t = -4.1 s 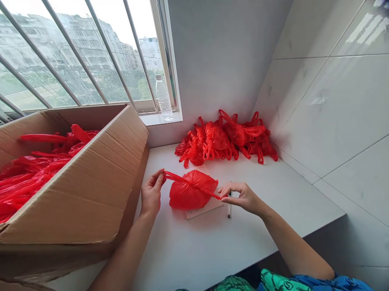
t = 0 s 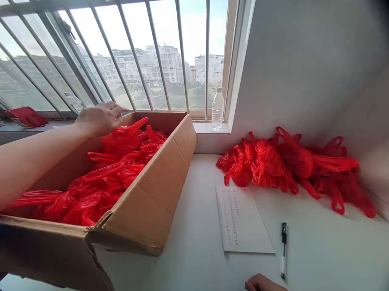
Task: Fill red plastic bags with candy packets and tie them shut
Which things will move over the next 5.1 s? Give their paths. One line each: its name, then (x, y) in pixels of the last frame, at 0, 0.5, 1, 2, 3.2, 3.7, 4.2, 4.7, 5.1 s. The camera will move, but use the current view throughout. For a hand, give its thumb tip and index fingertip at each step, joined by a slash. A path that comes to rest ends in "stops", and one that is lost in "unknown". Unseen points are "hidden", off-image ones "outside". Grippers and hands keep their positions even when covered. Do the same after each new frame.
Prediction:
red plastic bag: (267, 160) (267, 160) (268, 155) (248, 206) (238, 202) (249, 205) (237, 216) (239, 207) (240, 204)

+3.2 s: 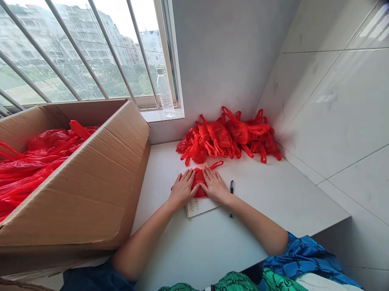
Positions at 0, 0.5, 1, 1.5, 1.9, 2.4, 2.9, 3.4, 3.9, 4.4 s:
red plastic bag: (198, 182) (206, 181) (196, 194) (197, 185) (198, 183) (195, 186) (194, 186) (196, 186) (195, 183) (198, 182)
left hand: (199, 184)/(197, 171) (196, 180)/(194, 168) (192, 176)/(191, 181) (183, 174)/(184, 175) (183, 185)/(184, 187) (193, 186)/(195, 174) (193, 187)/(196, 175) (183, 179)/(179, 179) (180, 173)/(182, 173) (191, 180)/(187, 174)
right hand: (201, 184)/(202, 171) (219, 173)/(221, 173) (218, 175)/(220, 178) (212, 175)/(212, 173) (216, 178)/(212, 173) (194, 192)/(197, 176) (194, 193)/(196, 177) (211, 180)/(211, 178) (212, 173)/(211, 175) (205, 185)/(207, 172)

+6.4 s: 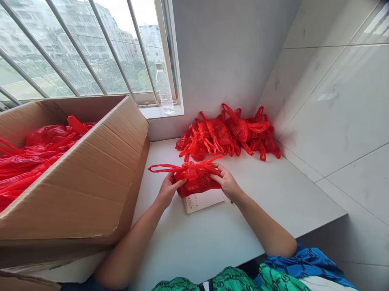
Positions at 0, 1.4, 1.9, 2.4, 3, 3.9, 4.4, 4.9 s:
red plastic bag: (196, 178) (196, 184) (197, 180) (194, 186) (197, 185) (201, 189) (197, 187) (198, 201)
left hand: (187, 178)/(184, 170) (195, 190)/(196, 192) (190, 181)/(195, 177) (185, 177)/(187, 178) (175, 171)/(180, 172) (194, 194)/(189, 185) (179, 190)/(178, 186) (185, 204)/(194, 185)
right hand: (210, 174)/(208, 166) (207, 188)/(205, 187) (208, 181)/(208, 175) (215, 173)/(213, 175) (216, 168)/(215, 170) (210, 180)/(207, 179) (218, 174)/(218, 171) (203, 202)/(197, 176)

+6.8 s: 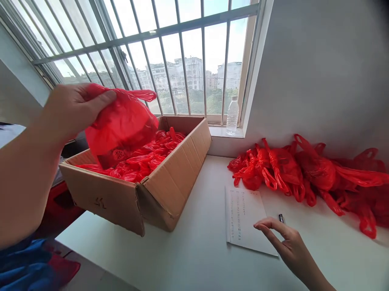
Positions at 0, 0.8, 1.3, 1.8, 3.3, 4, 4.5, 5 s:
red plastic bag: (284, 168) (284, 168) (284, 168) (285, 162) (257, 205) (250, 205) (246, 205) (246, 205)
right hand: (262, 229)/(258, 232) (254, 229)/(253, 234) (256, 218)/(255, 224) (280, 180)/(277, 182) (273, 208)/(270, 205) (251, 207)/(254, 191) (248, 209)/(251, 196) (248, 209)/(251, 197)

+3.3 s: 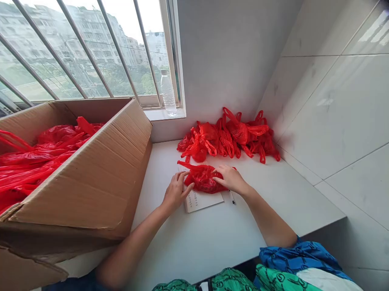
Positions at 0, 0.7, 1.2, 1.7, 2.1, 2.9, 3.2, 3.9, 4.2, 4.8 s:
red plastic bag: (205, 179) (200, 181) (198, 183) (199, 183) (196, 186) (194, 197) (198, 194) (204, 188) (202, 186) (201, 191)
left hand: (191, 184)/(191, 177) (199, 183)/(198, 172) (200, 187)/(198, 176) (200, 188)/(197, 178) (191, 180)/(193, 173) (193, 181)/(196, 181) (185, 178)/(184, 179) (194, 179)/(196, 176) (194, 180)/(197, 178) (188, 172)/(193, 178)
right hand: (215, 176)/(213, 175) (200, 183)/(201, 169) (199, 186)/(200, 173) (199, 186)/(200, 174) (201, 184)/(200, 172) (202, 179)/(199, 177) (207, 174)/(205, 173) (211, 182)/(204, 169) (209, 176)/(204, 169) (204, 179)/(203, 182)

